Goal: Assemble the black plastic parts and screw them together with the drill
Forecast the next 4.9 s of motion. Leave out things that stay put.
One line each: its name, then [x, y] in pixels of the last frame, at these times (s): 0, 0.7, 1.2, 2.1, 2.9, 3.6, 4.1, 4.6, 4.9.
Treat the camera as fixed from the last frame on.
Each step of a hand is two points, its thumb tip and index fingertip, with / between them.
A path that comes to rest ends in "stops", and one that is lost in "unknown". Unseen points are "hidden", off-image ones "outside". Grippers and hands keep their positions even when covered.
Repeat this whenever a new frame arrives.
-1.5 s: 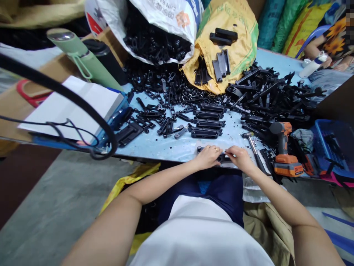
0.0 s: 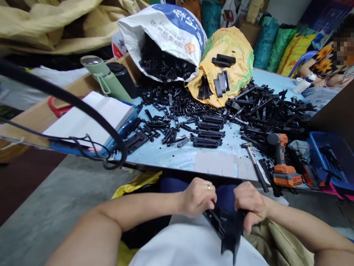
orange cordless drill: [282, 160] [282, 160] [282, 160] [285, 163] [258, 118] [223, 97] [222, 104] [221, 113] [215, 118]
black hinged plastic assembly: [228, 225] [213, 170] [237, 228] hidden hidden hidden hidden hidden hidden
left hand: [211, 198]/[212, 200] [211, 163]/[199, 166] [216, 228]/[233, 211] [225, 126]/[216, 120] [230, 134]/[221, 124] [230, 135]/[221, 124] [230, 136]/[222, 127] [228, 147]/[221, 136] [228, 147]/[221, 136]
right hand: [241, 226]/[235, 209] [220, 173]/[229, 173] [258, 224]/[231, 203] [274, 149]/[284, 150] [241, 119]/[244, 117] [215, 110]/[218, 108] unknown

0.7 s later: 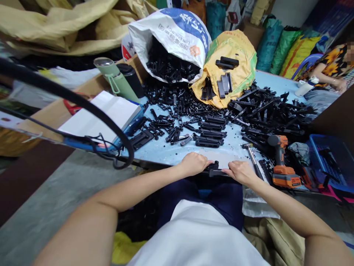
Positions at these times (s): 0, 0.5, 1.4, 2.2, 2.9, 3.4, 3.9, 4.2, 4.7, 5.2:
orange cordless drill: [282, 163] [282, 163] [285, 164] [259, 121] [226, 100] [225, 106] [223, 114] [218, 119] [213, 129] [236, 119]
black hinged plastic assembly: [215, 169] [236, 221] hidden hidden hidden hidden hidden hidden hidden hidden
left hand: [213, 162]/[201, 164] [218, 217]/[233, 205] [227, 127]/[218, 121] [232, 135]/[223, 125] [232, 136]/[223, 125] [232, 137]/[224, 128] [229, 147]/[223, 137] [229, 147]/[223, 137] [228, 145]/[223, 134] [216, 159]/[214, 144]
right hand: [221, 172]/[230, 172] [255, 218]/[231, 198] [274, 150]/[284, 152] [242, 121]/[245, 119] [218, 111]/[221, 109] unknown

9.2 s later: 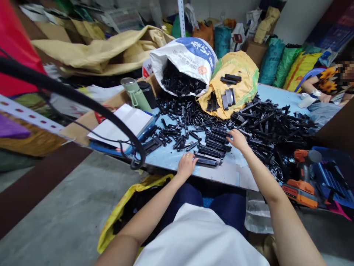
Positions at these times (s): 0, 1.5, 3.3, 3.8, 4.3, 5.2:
bunch of black plastic assemblies: [213, 146] [162, 187] hidden hidden hidden hidden
left hand: [197, 159]/[196, 159] [150, 193]/[161, 193] [198, 141]/[195, 132] [203, 178]/[208, 172] [194, 155]/[195, 148] [228, 165]/[234, 160]
right hand: [230, 137]/[229, 135] [168, 191]/[176, 161] [167, 188]/[164, 188] unknown

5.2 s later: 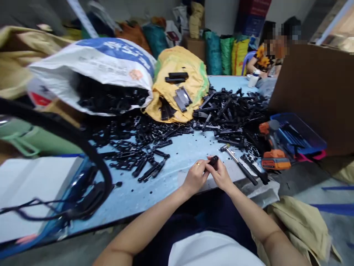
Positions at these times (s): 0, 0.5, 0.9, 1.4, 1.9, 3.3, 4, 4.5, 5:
stack of flat black plastic strips: [183, 98] [183, 98] [183, 98] [183, 98] [183, 98] [183, 98] [180, 92] [196, 106] [193, 115]
short black plastic link: hidden hidden hidden hidden [137, 131] [188, 169] [185, 178] [185, 178] [183, 172]
left hand: [207, 167]/[211, 159] [176, 164]/[176, 158] [145, 127]/[135, 123] [147, 115]/[144, 114] [136, 136]/[132, 129] [188, 174]/[188, 172] [184, 179]/[185, 174] [185, 179]/[186, 175] [182, 175]/[184, 169]
right hand: [208, 165]/[208, 158] [291, 125]/[298, 120] [213, 168]/[212, 161] [213, 175]/[210, 173] [211, 172]/[211, 172] [207, 170]/[207, 171] [179, 103]/[186, 88] [199, 117]/[201, 108] [198, 137]/[196, 132]

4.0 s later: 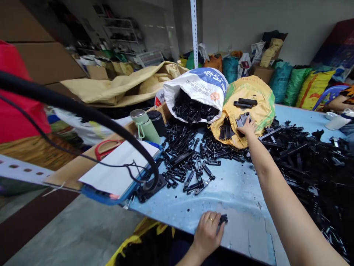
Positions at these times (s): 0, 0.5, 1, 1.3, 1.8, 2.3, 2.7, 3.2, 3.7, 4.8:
stack of flat black plastic strips: [243, 120] [259, 142] [279, 176] stops
short black plastic link: [222, 220] [222, 220] [222, 212] [218, 208] [234, 216] [239, 219] hidden hidden hidden hidden
black plastic channel housing: hidden hidden [257, 178] [249, 225] [246, 231] [247, 231] [249, 231] [242, 227] [233, 220] [219, 214]
left hand: [221, 221]/[223, 214] [222, 221]/[223, 215] [220, 215]/[223, 206] [217, 210]/[220, 201] [233, 217]/[235, 205] [237, 220]/[241, 208] [238, 225]/[242, 209] [235, 215]/[240, 204] [230, 220]/[240, 220] [232, 220]/[234, 211]
right hand: [236, 128]/[248, 117] [252, 150]/[258, 141] [251, 178]/[248, 168] [247, 219]/[240, 207] [239, 219]/[229, 203] [250, 212]/[237, 196] [243, 226]/[238, 204] [237, 219]/[235, 198] [288, 184]/[283, 180] [248, 238]/[249, 231]

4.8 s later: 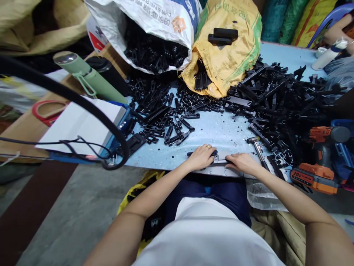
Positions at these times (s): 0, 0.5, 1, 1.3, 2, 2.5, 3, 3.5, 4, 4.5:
black plastic channel housing: [201, 154] [199, 156] [216, 152] [216, 152] [216, 152] [216, 152] [217, 152] [216, 152] [220, 154] [221, 154]
long black plastic arm: [222, 163] [220, 159] [229, 160] [230, 160] [226, 162] [226, 162] [226, 162] [226, 162] [229, 158] [231, 161]
left hand: [214, 157]/[216, 151] [216, 163]/[213, 154] [203, 111]/[199, 103] [199, 106]/[197, 104] [189, 106]/[192, 106] [203, 143]/[207, 137] [205, 149]/[206, 144] [203, 151]/[207, 148] [227, 164]/[224, 153] [223, 160]/[216, 153]
right hand: [226, 166]/[228, 162] [224, 161]/[224, 158] [235, 160]/[236, 157] [231, 162]/[233, 156] [223, 108]/[221, 108] [231, 145]/[232, 147] [230, 150]/[230, 153] [229, 155]/[225, 151] [229, 161]/[226, 152] [231, 163]/[239, 158]

